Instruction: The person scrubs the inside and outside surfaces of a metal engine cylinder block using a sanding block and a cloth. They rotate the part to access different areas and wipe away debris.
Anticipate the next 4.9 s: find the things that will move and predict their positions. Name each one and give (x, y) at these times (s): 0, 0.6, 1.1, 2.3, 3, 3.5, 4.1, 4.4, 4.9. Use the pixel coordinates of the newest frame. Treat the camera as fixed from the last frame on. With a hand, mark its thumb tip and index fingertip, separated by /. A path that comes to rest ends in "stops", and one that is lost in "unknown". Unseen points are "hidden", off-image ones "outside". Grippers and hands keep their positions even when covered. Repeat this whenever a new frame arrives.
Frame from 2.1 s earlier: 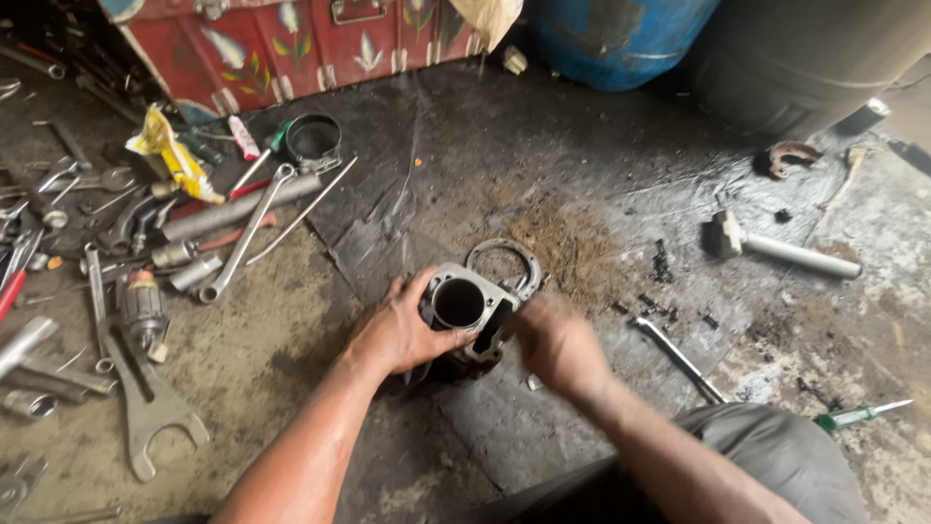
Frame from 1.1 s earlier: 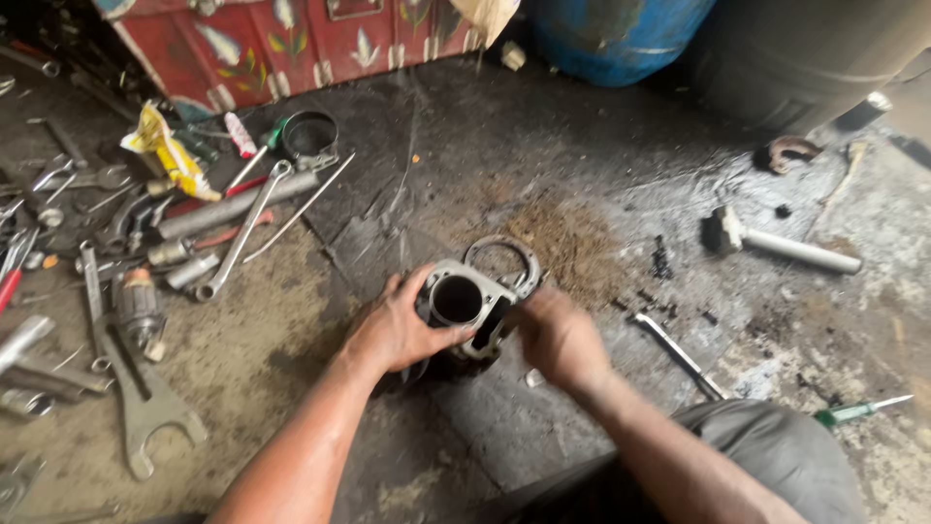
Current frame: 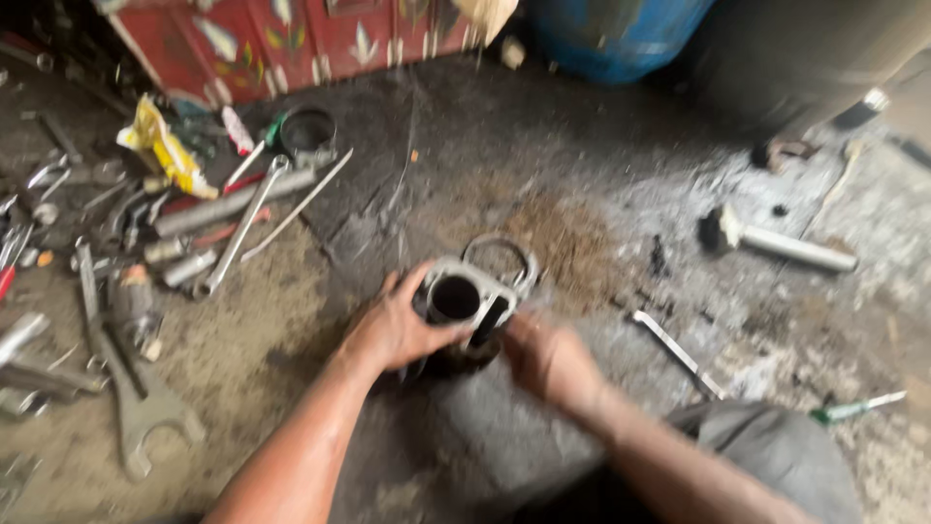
small dark sanding block: hidden (531, 296) (518, 303) (531, 293) (516, 277) (522, 278) (515, 272) (512, 273) (538, 285)
left hand: (470, 334)/(428, 254) (468, 337)/(426, 257) (467, 334)/(423, 259) (470, 332)/(425, 256) (488, 341)/(448, 254) (485, 326)/(453, 262) (484, 325)/(455, 261) (479, 323)/(449, 258) (485, 327)/(456, 263)
right hand: (509, 335)/(496, 323) (537, 298)/(529, 296) (543, 314)/(518, 318) (567, 298)/(534, 296) (522, 283)/(526, 285) (522, 282)/(525, 300) (518, 280)/(525, 283) (513, 278)/(520, 283) (548, 295)/(546, 291)

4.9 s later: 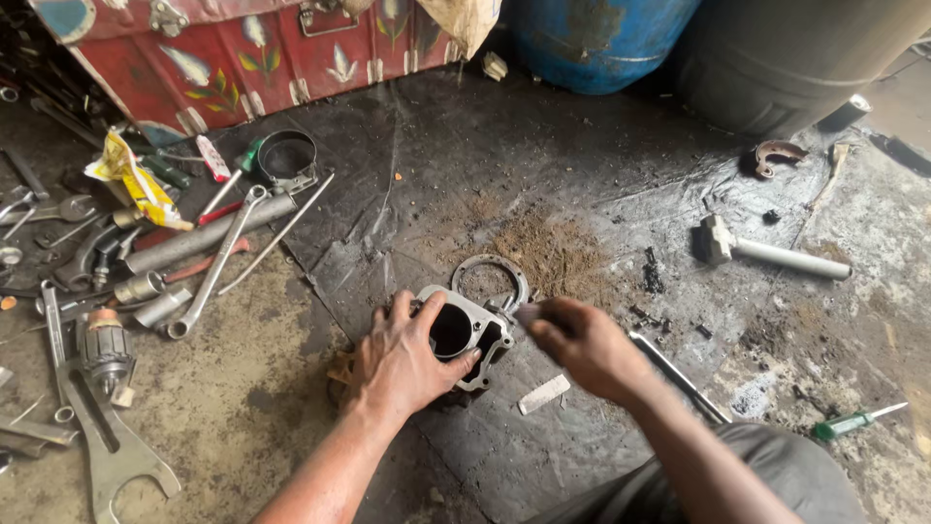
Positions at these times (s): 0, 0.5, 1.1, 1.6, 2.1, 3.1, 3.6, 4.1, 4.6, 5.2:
small dark sanding block: (528, 314) (514, 325) (509, 321) (508, 326) (556, 294) (513, 345) (492, 365) (484, 379) (503, 356) (521, 322)
right hand: (538, 326)/(536, 319) (510, 333)/(523, 328) (505, 338)/(520, 339) (497, 338)/(522, 331) (553, 300)/(552, 306) (519, 361)/(498, 343) (501, 386)/(478, 365) (503, 383)/(476, 363) (517, 358)/(505, 351) (517, 330)/(519, 332)

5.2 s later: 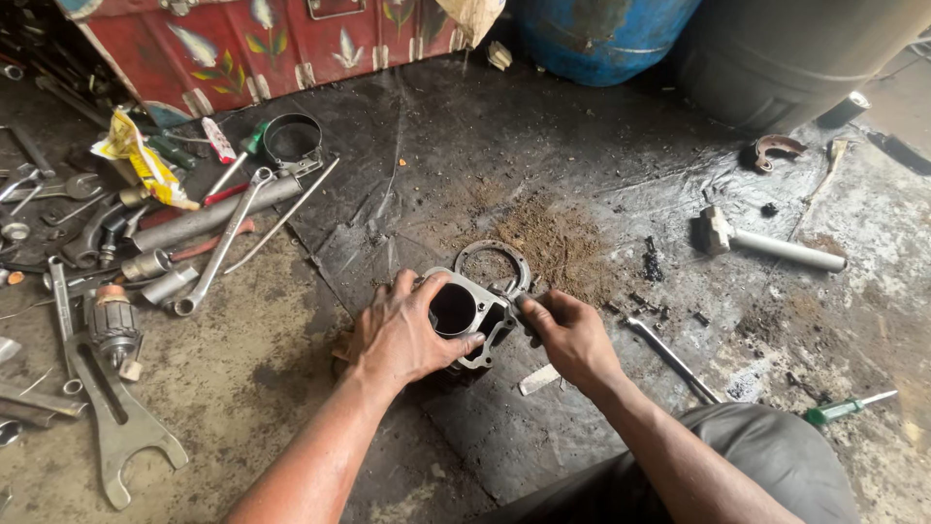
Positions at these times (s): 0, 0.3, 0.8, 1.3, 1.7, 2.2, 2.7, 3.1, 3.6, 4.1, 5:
small dark sanding block: (525, 304) (514, 304) (510, 291) (522, 309) (524, 311) (555, 290) (501, 300) (496, 304) (490, 299) (507, 326) (519, 384)
left hand: (476, 344)/(441, 275) (475, 339)/(443, 275) (475, 339)/(444, 280) (478, 340)/(445, 272) (478, 336)/(446, 269) (451, 354)/(448, 280) (475, 352)/(438, 272) stops
right hand: (521, 310)/(522, 314) (502, 315)/(521, 316) (499, 295)/(530, 291) (507, 307)/(514, 317) (507, 310)/(518, 314) (538, 302)/(542, 299) (493, 310)/(500, 311) (486, 313)/(491, 310) (482, 311)/(494, 317) (498, 337)/(521, 350) (499, 365)/(522, 393)

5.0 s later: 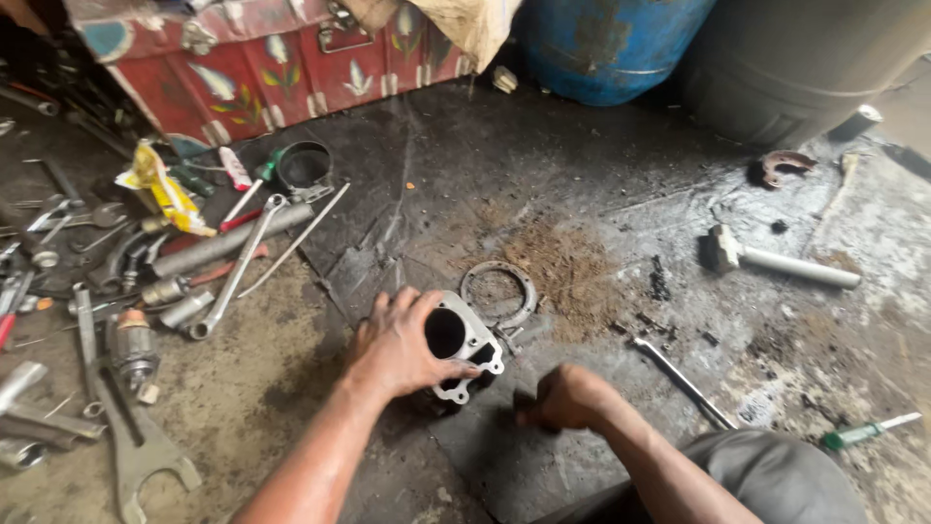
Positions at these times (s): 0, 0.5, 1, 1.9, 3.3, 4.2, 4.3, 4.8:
metal engine cylinder block: (452, 348) (456, 345) (457, 346) (425, 340) (425, 340) (425, 340) (425, 340) (435, 333)
small dark sanding block: (527, 408) (538, 321) (499, 335) hidden hidden hidden hidden (486, 338)
dark cloth rag: hidden hidden (398, 408) (416, 341) (479, 276) (390, 235) (370, 231) (401, 400)
left hand: (476, 380)/(436, 292) (470, 356)/(429, 300) (473, 373)/(426, 288) (429, 234)/(403, 234) (485, 281)/(459, 238) (419, 270)/(365, 218) (412, 270)/(362, 238) (463, 379)/(421, 286)
right hand: (506, 388)/(530, 417) (528, 328)/(532, 327) (496, 342)/(498, 337) (533, 296)/(495, 324) (488, 328)/(470, 266) (534, 285)/(542, 267) (558, 276)/(549, 283) (518, 340)/(487, 339)

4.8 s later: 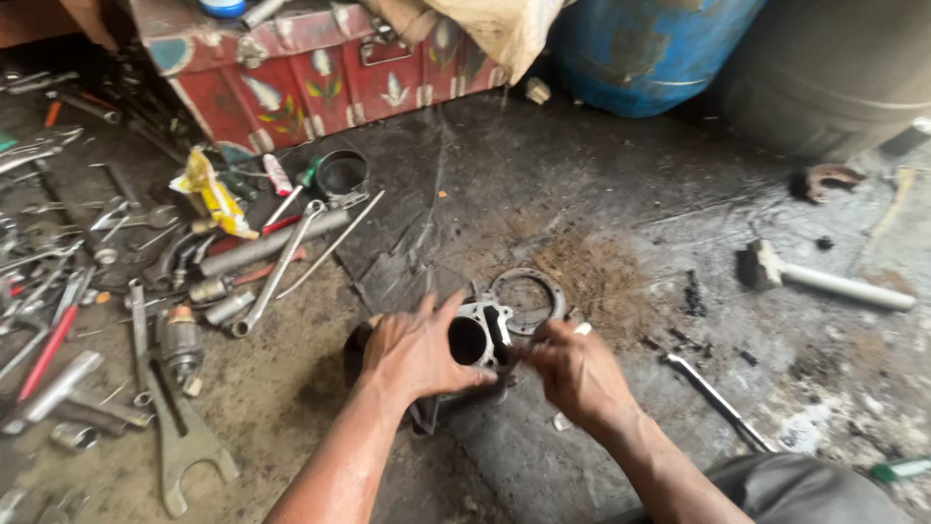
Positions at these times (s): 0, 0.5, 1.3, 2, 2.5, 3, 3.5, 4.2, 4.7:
small dark sanding block: (516, 354) (566, 327) (518, 333) (531, 330) (530, 334) (535, 331) (514, 348) (519, 340) (512, 323)
left hand: (492, 393)/(452, 299) (495, 372)/(431, 297) (502, 363)/(428, 289) (502, 370)/(430, 292) (499, 373)/(429, 295) stops
right hand: (548, 357)/(516, 355) (583, 329)/(547, 323) (560, 327)/(526, 322) (547, 340)/(521, 336) (547, 346)/(521, 339) (542, 337)/(527, 332) (521, 347)/(505, 341) (523, 354)/(509, 336) (513, 337)/(506, 317)

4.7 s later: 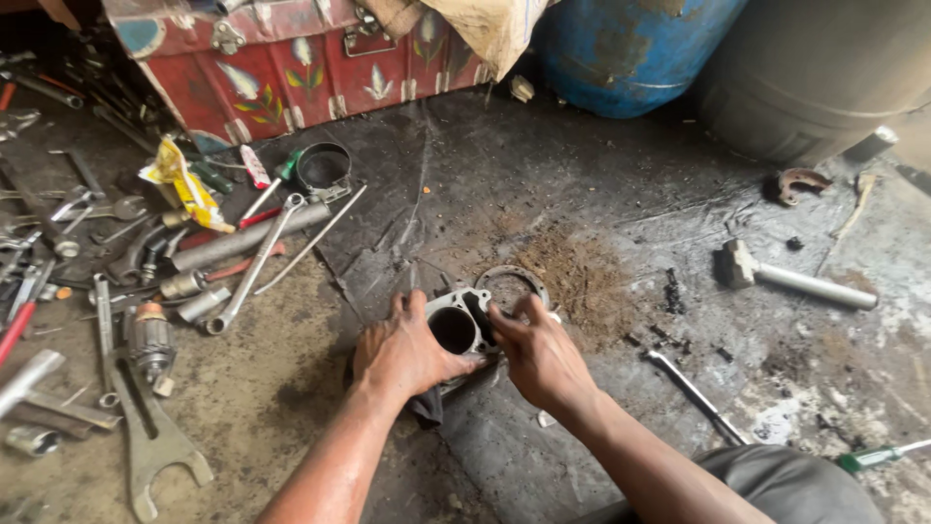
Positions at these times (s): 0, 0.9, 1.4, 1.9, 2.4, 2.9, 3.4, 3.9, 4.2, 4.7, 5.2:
metal engine cylinder block: (457, 336) (456, 338) (455, 339) (456, 340) (459, 340) (468, 346) (468, 346) (475, 352) stops
small dark sanding block: (496, 317) (516, 318) (506, 331) (496, 333) (553, 305) (578, 297) (555, 343) hidden hidden hidden (484, 433)
dark cloth rag: (425, 405) (425, 405) (425, 405) (425, 405) (425, 405) (425, 405) (425, 405) (526, 301) (452, 277) (425, 249) (435, 301)
left hand: (479, 369)/(408, 290) (476, 374)/(406, 283) (479, 374)/(409, 289) (479, 372)/(412, 292) (479, 371)/(423, 291) (480, 346)/(417, 331) (457, 346)/(424, 274) (512, 292)/(500, 279) (411, 249)/(440, 248) (427, 259)/(421, 251) (409, 235)/(443, 250)
right hand: (497, 331)/(490, 311) (536, 322)/(513, 317) (514, 332)/(506, 312) (499, 332)/(493, 314) (551, 302)/(555, 280) (568, 305)/(570, 267) (551, 357)/(539, 331) (486, 391)/(469, 379) (512, 293)/(508, 297) (491, 378)/(514, 303) (559, 395)/(563, 395)

